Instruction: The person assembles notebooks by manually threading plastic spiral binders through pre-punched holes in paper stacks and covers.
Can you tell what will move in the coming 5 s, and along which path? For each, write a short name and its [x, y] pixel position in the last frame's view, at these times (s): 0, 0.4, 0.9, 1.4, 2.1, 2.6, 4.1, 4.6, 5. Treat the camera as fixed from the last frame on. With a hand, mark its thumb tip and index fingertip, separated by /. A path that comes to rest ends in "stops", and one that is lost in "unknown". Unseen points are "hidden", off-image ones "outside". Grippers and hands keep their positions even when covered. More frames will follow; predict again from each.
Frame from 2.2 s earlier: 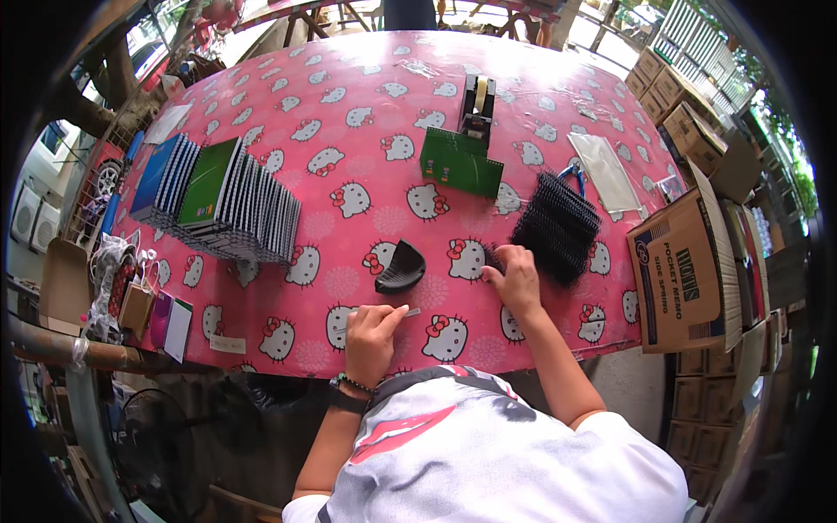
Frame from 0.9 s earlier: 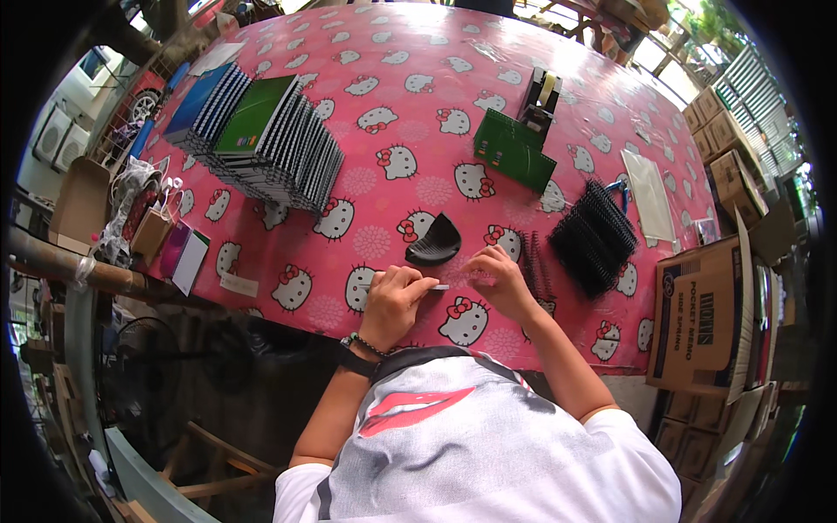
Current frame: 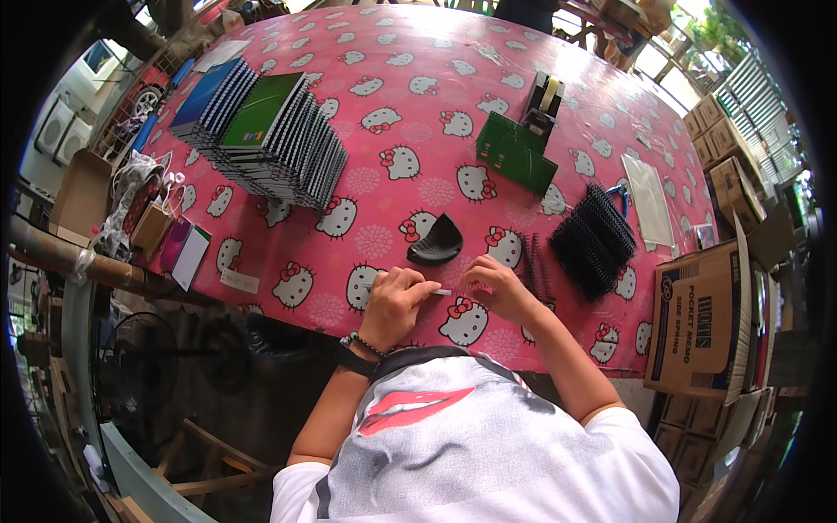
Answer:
black curved plastic tool: [437, 242] [437, 242] [430, 250] [464, 265] [443, 290] [429, 294] [437, 266] [440, 260] [440, 260]
green pocket notebook: [417, 290] [404, 296] [389, 286] [392, 285] [399, 294] [388, 288] [406, 297] [405, 302] [415, 298]
black spiral coil: [471, 290] [466, 302] [460, 306] [448, 310] [426, 313] [395, 298] [412, 297] [380, 241] [349, 183]
left hand: [426, 295]/[437, 285] [443, 301]/[446, 284] [446, 306]/[441, 294] [437, 307]/[434, 295] [423, 305]/[416, 269] [378, 292]/[363, 261] [380, 284]/[382, 272] [395, 287]/[393, 280] [407, 274]/[388, 264]
right hand: [473, 294]/[462, 282] [461, 299]/[459, 292] [430, 269]/[432, 224] [463, 277]/[454, 262] [443, 301]/[433, 285] [435, 299]/[423, 283] [402, 288]/[397, 259] [396, 291]/[405, 278] [412, 274]/[409, 267]

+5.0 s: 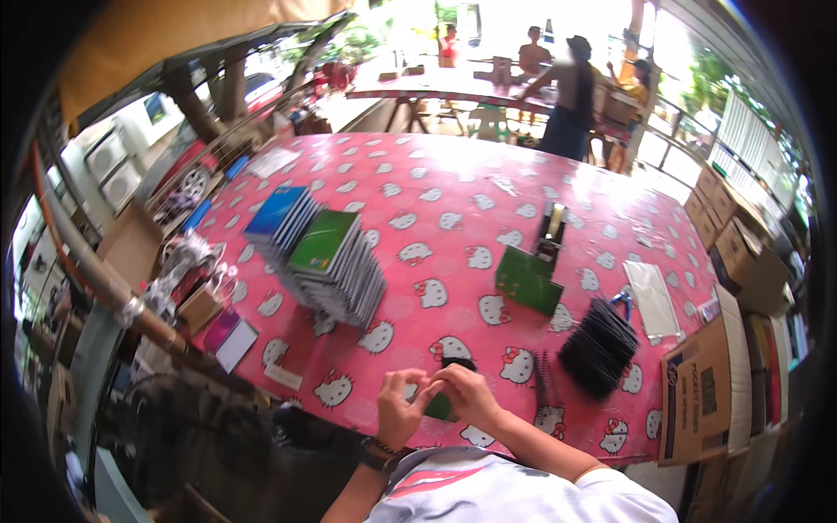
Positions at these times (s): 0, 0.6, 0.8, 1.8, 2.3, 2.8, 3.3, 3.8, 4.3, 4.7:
black curved plastic tool: [458, 365] [458, 365] [458, 365] [458, 365] [458, 365] [458, 365] [458, 365] [458, 365] [451, 375] [471, 408]
green pocket notebook: [438, 404] [328, 229] [329, 230] [316, 237] stops
green pocket notebook: [532, 289] [532, 289] [532, 289] [447, 363] [428, 401] [432, 400] [433, 401] [421, 405] stops
black spiral coil: [388, 310] [352, 230] [349, 232] [334, 241] stops
black spiral coil: hidden hidden hidden [537, 374] [540, 372] [492, 391] [483, 403] [498, 416] [480, 419] [454, 419]
left hand: [432, 386]/[416, 377] [301, 221]/[303, 214] [325, 223]/[320, 213] [451, 376]/[459, 355] [431, 410]/[443, 402] [445, 408]/[446, 400] [448, 407]/[446, 400] [454, 412]/[453, 403] [460, 415]/[454, 405] [443, 418]/[438, 410]
right hand: [436, 385]/[434, 380] [458, 351]/[453, 339] [479, 340]/[477, 333] [464, 370]/[472, 357] [545, 364]/[551, 358] [490, 392]/[480, 380] [473, 404]/[466, 396] [465, 395]/[456, 379] [457, 403]/[437, 371] [480, 409]/[461, 401]

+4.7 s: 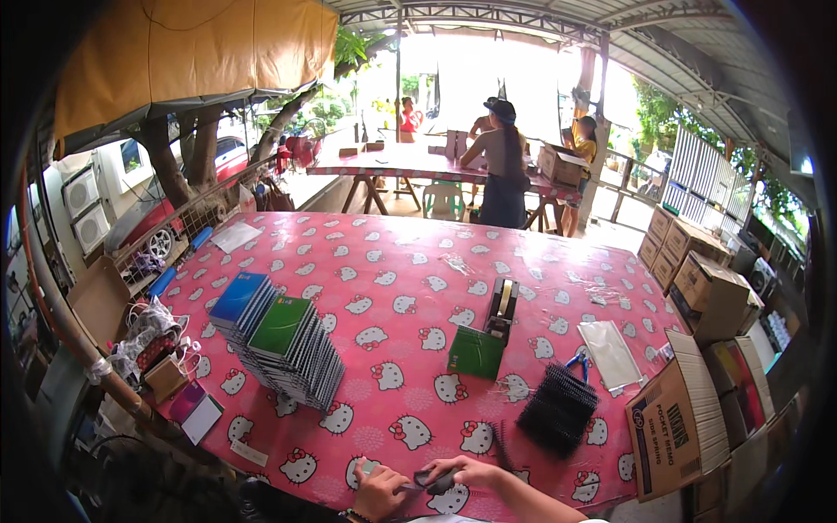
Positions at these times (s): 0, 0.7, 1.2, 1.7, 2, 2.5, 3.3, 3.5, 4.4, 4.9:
black curved plastic tool: [435, 480] [426, 479] [414, 472] [408, 472] [401, 467] [425, 435] [421, 443] stops
green pocket notebook: [390, 479] [389, 484] [382, 479] [390, 486] [396, 491] [404, 486] stops
black spiral coil: [421, 490] [406, 485] [395, 480] [396, 482] [406, 487] [409, 481] hidden hidden hidden hidden
left hand: [411, 490]/[406, 483] [409, 490]/[401, 463] [365, 481]/[366, 471] [367, 481]/[371, 469] [372, 483]/[375, 469] [386, 483]/[384, 474] [389, 476]/[388, 469] [387, 476]/[386, 468] [387, 477]/[388, 471] [393, 467]/[384, 455]
right hand: [446, 480]/[427, 473] [427, 482]/[417, 476] [424, 476]/[410, 470] [414, 476]/[404, 469] [406, 475]/[399, 469] [409, 473]/[404, 449] [398, 482]/[392, 467] [397, 479]/[391, 466] [392, 483]/[397, 470] [401, 467]/[399, 453]

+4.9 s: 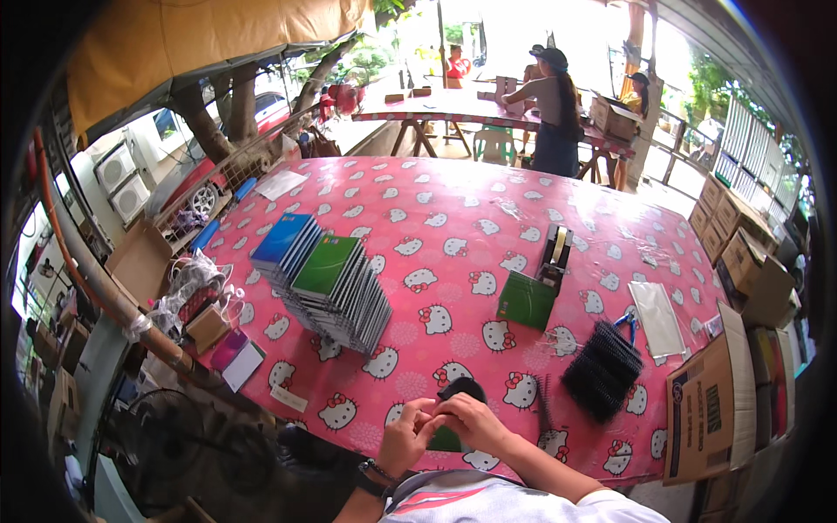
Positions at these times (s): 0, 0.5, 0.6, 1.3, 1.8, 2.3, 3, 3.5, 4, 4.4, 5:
green pocket notebook: [443, 437] [327, 260] stops
green pocket notebook: [526, 302] [526, 302] [526, 302] [529, 311] [454, 417] [436, 423] [437, 431] [434, 430] [435, 431] [427, 428] [436, 431]
black spiral coil: hidden hidden hidden hidden [544, 404] [548, 398] [487, 432] [485, 433] [488, 435] [495, 438] hidden
left hand: [437, 416]/[428, 403] [295, 269]/[288, 265] [296, 272]/[289, 268] [390, 332]/[386, 311] [442, 417]/[451, 406] [441, 427]/[444, 419] [455, 434]/[461, 424] [448, 439]/[459, 428] [454, 439]/[461, 424] [470, 444]/[469, 435] [449, 452]/[450, 436]
right hand: [444, 417]/[444, 401] [509, 362]/[509, 352] [528, 340]/[533, 330] [543, 314]/[556, 312] [481, 417]/[491, 408] [551, 391]/[558, 383] [478, 408]/[475, 388] [484, 438]/[477, 430] [480, 439]/[474, 427] [467, 411]/[457, 397] [471, 424]/[464, 389]

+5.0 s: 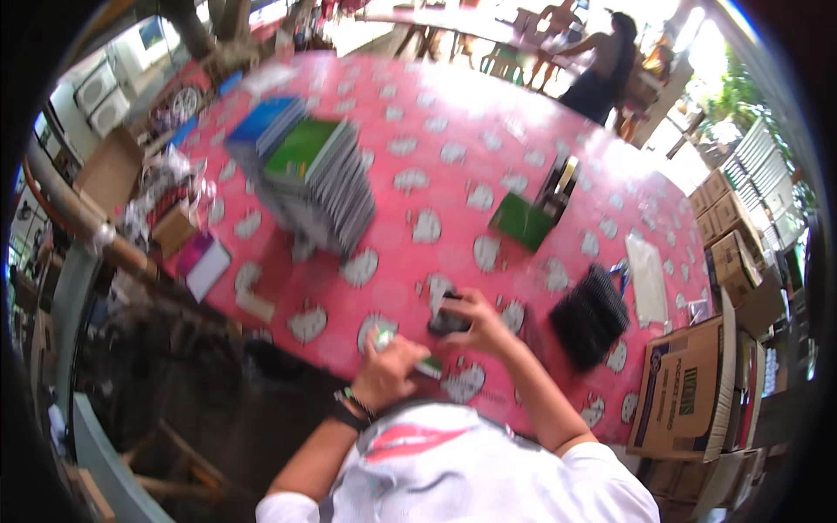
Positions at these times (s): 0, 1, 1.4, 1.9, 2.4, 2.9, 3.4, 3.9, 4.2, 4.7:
black curved plastic tool: [449, 318] [444, 350] [438, 335] [429, 336] [435, 319] [456, 296] stops
green pocket notebook: [409, 354] [404, 350] [403, 354] [401, 353] [405, 368] [405, 356] [407, 362] [422, 376] [419, 362] [371, 246]
black spiral coil: hidden hidden [417, 363] [412, 361] [415, 359] [410, 351] hidden hidden hidden [402, 257]
left hand: [421, 378]/[422, 360] [414, 360]/[409, 349] [415, 359]/[406, 322] [374, 349]/[380, 334] [383, 351]/[389, 339] [397, 349]/[397, 339] [396, 347]/[397, 339] [406, 350]/[401, 346] [416, 342]/[404, 323] [335, 241]/[335, 223]
right hand: [445, 348]/[441, 307] [466, 357]/[446, 352] [437, 350]/[434, 329] [425, 350]/[426, 330] [427, 336]/[432, 307] [410, 355]/[408, 334] [408, 351]/[409, 336] [408, 353]/[414, 345] [420, 340]/[420, 333] [463, 291]/[471, 270]

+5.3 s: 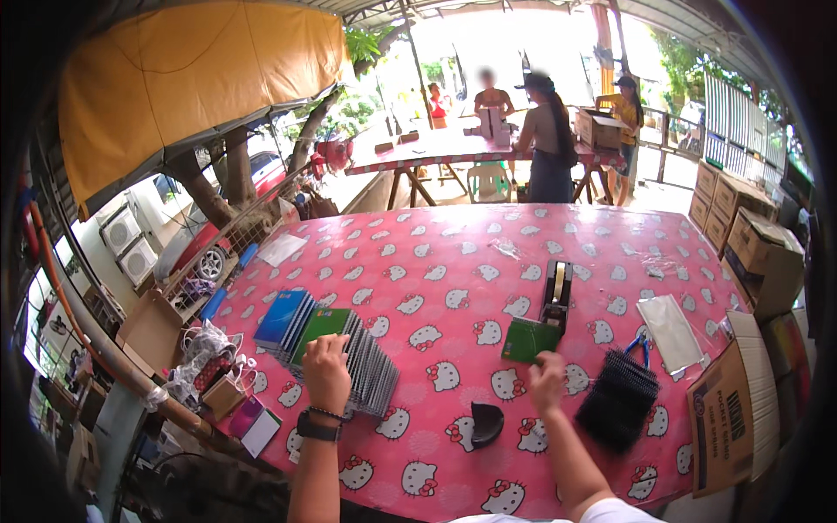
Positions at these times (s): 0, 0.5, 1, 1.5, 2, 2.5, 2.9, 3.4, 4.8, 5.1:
green pocket notebook: [531, 341] [535, 344] [464, 443] [454, 482] [444, 482] [445, 477] [439, 483] stops
black spiral coil: hidden hidden hidden [565, 440] [568, 437] [506, 458] [506, 466] [507, 469] [504, 470] [500, 470]
left hand: [346, 356]/[344, 338] [401, 425]/[398, 415] [453, 449]/[454, 432] [474, 480]/[481, 473] [476, 476]/[482, 468] [484, 469]/[481, 465] [487, 474]/[485, 469] [494, 476]/[488, 471] [490, 478]/[484, 474] [488, 480]/[483, 476]
right hand: [531, 368]/[540, 357] [553, 348]/[563, 345] [485, 440]/[489, 432] [562, 444]/[571, 428] [566, 437]/[570, 424] [502, 466]/[501, 454] [497, 470]/[499, 462] [509, 475]/[498, 461] [504, 473]/[501, 465] [500, 477]/[498, 468]

